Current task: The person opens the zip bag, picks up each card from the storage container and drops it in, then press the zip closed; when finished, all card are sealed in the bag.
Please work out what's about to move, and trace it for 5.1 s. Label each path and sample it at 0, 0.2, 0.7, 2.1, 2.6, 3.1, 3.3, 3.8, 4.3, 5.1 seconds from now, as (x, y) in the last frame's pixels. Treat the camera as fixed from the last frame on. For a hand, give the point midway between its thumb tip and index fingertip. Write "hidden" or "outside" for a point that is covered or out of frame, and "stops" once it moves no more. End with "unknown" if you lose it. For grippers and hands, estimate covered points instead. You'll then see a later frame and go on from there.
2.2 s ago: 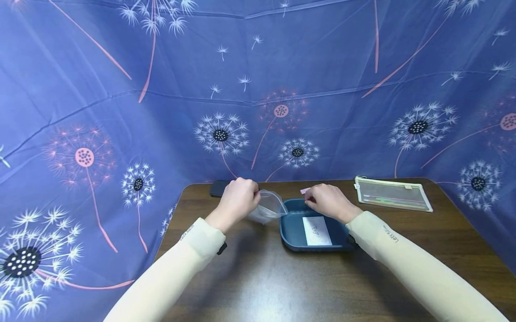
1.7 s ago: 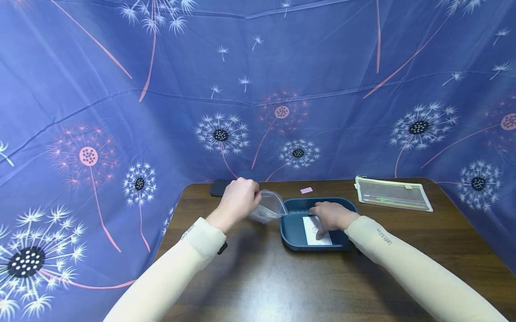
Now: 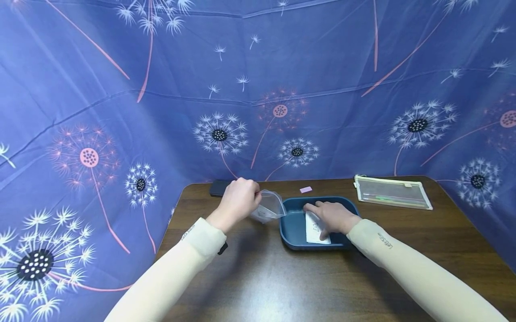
white paper card with writing: (317, 228) (317, 228) (318, 225) (297, 185) (281, 193) (271, 206) (270, 209) (266, 211) hidden hidden
right hand: (317, 227) (318, 226) (324, 220) (312, 183) (296, 191) (285, 205) (283, 208) (276, 212) stops

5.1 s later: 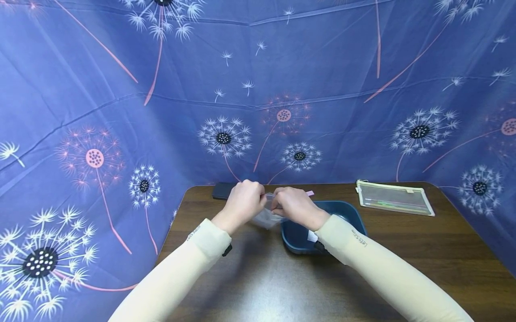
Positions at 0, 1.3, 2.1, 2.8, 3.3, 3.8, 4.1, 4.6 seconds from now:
white paper card with writing: (313, 235) (313, 235) (319, 231) (320, 230) (321, 226) (314, 212) (308, 197) (287, 194)
right hand: (277, 214) (315, 206) (327, 231) (324, 226) (329, 216) (326, 206) (324, 193) (307, 190)

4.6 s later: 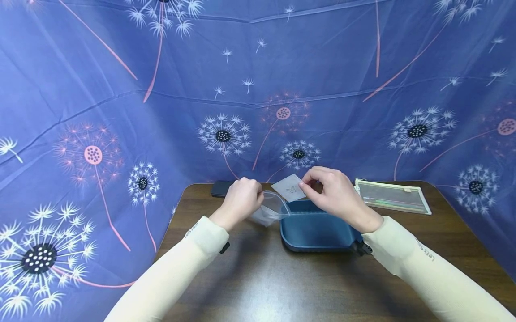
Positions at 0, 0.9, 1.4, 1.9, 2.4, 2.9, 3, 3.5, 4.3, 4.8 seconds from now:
clear plastic zip bag: (268, 210) (267, 211) (267, 212) (268, 212) (268, 212) (267, 211) (266, 210) (263, 210) (255, 211) (253, 218)
white paper card with writing: (289, 188) (272, 209) (269, 212) hidden hidden hidden hidden hidden hidden hidden
left hand: (261, 197) (264, 198) (265, 198) (265, 198) (265, 198) (261, 198) (260, 198) (256, 198) (248, 202) (246, 205)
right hand: (307, 188) (284, 211) (278, 211) (279, 213) (279, 212) (281, 196) (285, 194) (287, 212) (281, 205) (277, 207)

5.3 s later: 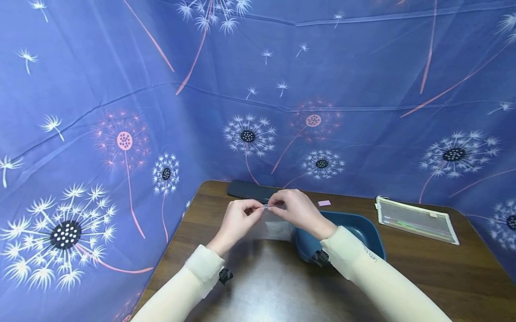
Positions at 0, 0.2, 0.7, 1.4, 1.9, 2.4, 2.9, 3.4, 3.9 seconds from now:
clear plastic zip bag: (272, 224) (272, 225) (271, 223) (274, 227) (268, 225) (266, 224) (266, 224) (269, 241) (266, 246)
left hand: (268, 210) (268, 211) (268, 211) (270, 210) (263, 208) (259, 207) (257, 208) (255, 226) (254, 219)
right hand: (272, 210) (269, 210) (269, 210) (277, 211) (286, 211) (295, 212) (298, 214) (301, 229) (292, 221)

